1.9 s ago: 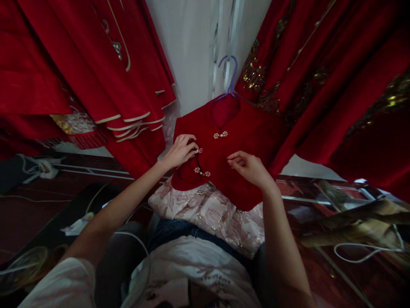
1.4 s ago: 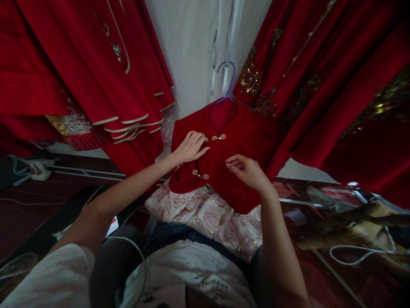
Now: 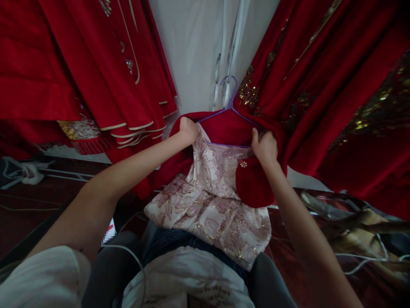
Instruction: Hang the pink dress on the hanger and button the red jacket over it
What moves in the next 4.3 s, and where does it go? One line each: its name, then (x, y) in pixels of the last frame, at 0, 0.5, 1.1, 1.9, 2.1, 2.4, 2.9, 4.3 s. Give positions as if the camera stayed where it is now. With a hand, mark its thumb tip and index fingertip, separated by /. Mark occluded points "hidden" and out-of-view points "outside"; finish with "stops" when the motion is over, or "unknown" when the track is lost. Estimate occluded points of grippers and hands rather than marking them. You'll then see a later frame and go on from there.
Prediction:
red jacket with flower clasps: (227, 137) (229, 138) (227, 148) stops
left hand: (196, 133)/(193, 133) (197, 137)/(194, 137) (172, 147)/(172, 151) (223, 164)/(223, 162) (220, 166)/(220, 163) (222, 163)/(219, 162) (219, 164)/(218, 162) (168, 142)/(170, 147)
right hand: (254, 130)/(260, 135) (267, 127)/(268, 138) (277, 147)/(280, 152) (270, 154)/(270, 155) (283, 155)/(282, 158) (297, 156)/(294, 161) (290, 151)/(290, 152) (266, 128)/(267, 132)

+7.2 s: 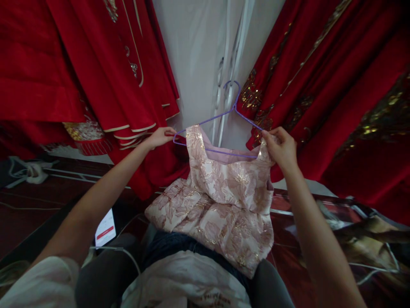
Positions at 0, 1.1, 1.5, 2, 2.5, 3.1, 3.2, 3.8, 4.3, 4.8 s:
red jacket with flower clasps: (174, 156) (202, 143) (209, 135) (218, 133) (225, 140) (225, 139) (225, 139) (223, 161) stops
pink brocade dress: (218, 202) (212, 219) stops
left hand: (179, 139)/(179, 136) (211, 132)/(207, 125) (206, 130)/(203, 123) (204, 133)/(201, 123) (203, 140)/(199, 130) (199, 148)/(196, 139) (201, 147)/(201, 143) (221, 152)/(224, 146) (221, 152)/(222, 149) (229, 152)/(227, 151)
right hand: (265, 132)/(267, 137) (247, 147)/(246, 145) (239, 137)/(244, 133) (290, 136)/(290, 131) (258, 160)/(261, 153) (256, 161)/(256, 147) (255, 160)/(253, 147) (233, 158)/(233, 145) (231, 151)/(225, 141) (232, 150)/(228, 141)

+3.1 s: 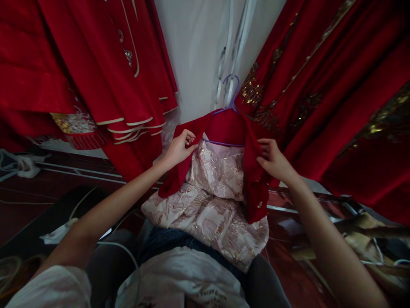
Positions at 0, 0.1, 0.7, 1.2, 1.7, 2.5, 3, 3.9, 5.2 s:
red jacket with flower clasps: (224, 135) (224, 136) (221, 159) (222, 160) (222, 160) (223, 161) (223, 152) (223, 158) (219, 155)
left hand: (197, 145)/(194, 135) (200, 143)/(199, 139) (220, 149)/(223, 142) (220, 149)/(221, 146) (228, 150)/(226, 148) (229, 148)/(230, 149) (215, 152)/(222, 153) (204, 167)/(200, 158) (198, 157)/(197, 153)
right hand: (255, 159)/(255, 145) (254, 158)/(253, 144) (232, 156)/(232, 142) (231, 148)/(225, 138) (231, 147)/(227, 138) (229, 151)/(229, 138) (242, 164)/(243, 153) (213, 174)/(221, 165) (203, 155)/(204, 147)

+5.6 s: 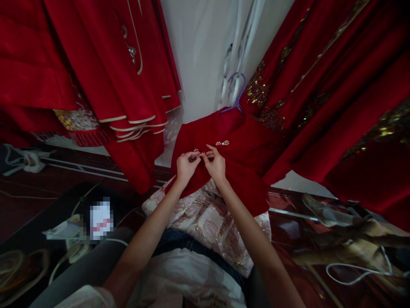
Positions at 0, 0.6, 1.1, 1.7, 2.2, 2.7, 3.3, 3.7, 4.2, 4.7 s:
left hand: (199, 157)/(200, 154) (195, 186)/(190, 182) (202, 182)/(201, 179) (203, 184)/(203, 180) (207, 185)/(205, 181) (205, 185)/(204, 182) (204, 184)/(203, 180) (207, 186)/(205, 184) (209, 184)/(205, 182) (201, 159)/(202, 157)
right hand: (204, 154)/(207, 145) (216, 180)/(218, 173) (226, 177)/(227, 173) (207, 184)/(208, 176) (210, 181)/(209, 175) (210, 179)/(209, 176) (224, 176)/(223, 176) (219, 182)/(217, 180) (229, 178)/(227, 176) (235, 178)/(233, 175)

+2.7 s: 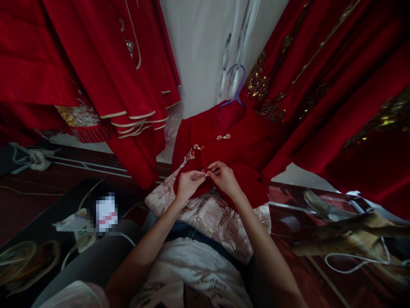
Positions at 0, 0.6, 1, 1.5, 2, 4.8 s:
red jacket with flower clasps: (224, 153) (223, 155) (224, 155) (224, 155) (226, 156) (230, 128)
pink brocade dress: (209, 218) (209, 218) (209, 218) (209, 218) (209, 218) (219, 193)
left hand: (206, 178)/(205, 175) (204, 177)/(203, 174) (208, 179)/(205, 177) (209, 177)/(206, 176) (201, 153)/(202, 151) unknown
right hand: (210, 172)/(209, 169) (223, 168)/(223, 168) (219, 175)/(217, 173) (228, 171)/(226, 169) (235, 170)/(232, 168) (273, 122)/(277, 136)

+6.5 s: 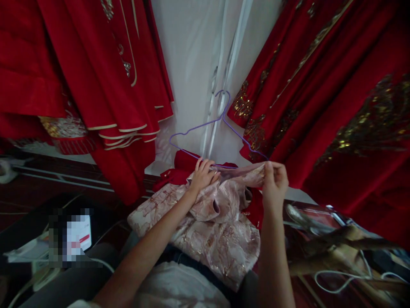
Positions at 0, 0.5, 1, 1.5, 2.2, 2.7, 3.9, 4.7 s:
left hand: (217, 172)/(215, 173) (208, 172)/(205, 174) (209, 172)/(206, 175) (209, 173)/(207, 174) (209, 173)/(207, 176) (230, 176)/(226, 177) (225, 167)/(224, 174) (164, 152)/(166, 157)
right hand: (269, 164)/(266, 167) (299, 168)/(296, 171) (302, 174)/(302, 176) (301, 176)/(303, 178) (310, 170)/(309, 170) (272, 135)/(272, 137) (254, 122)/(258, 127) (267, 138)/(269, 149)

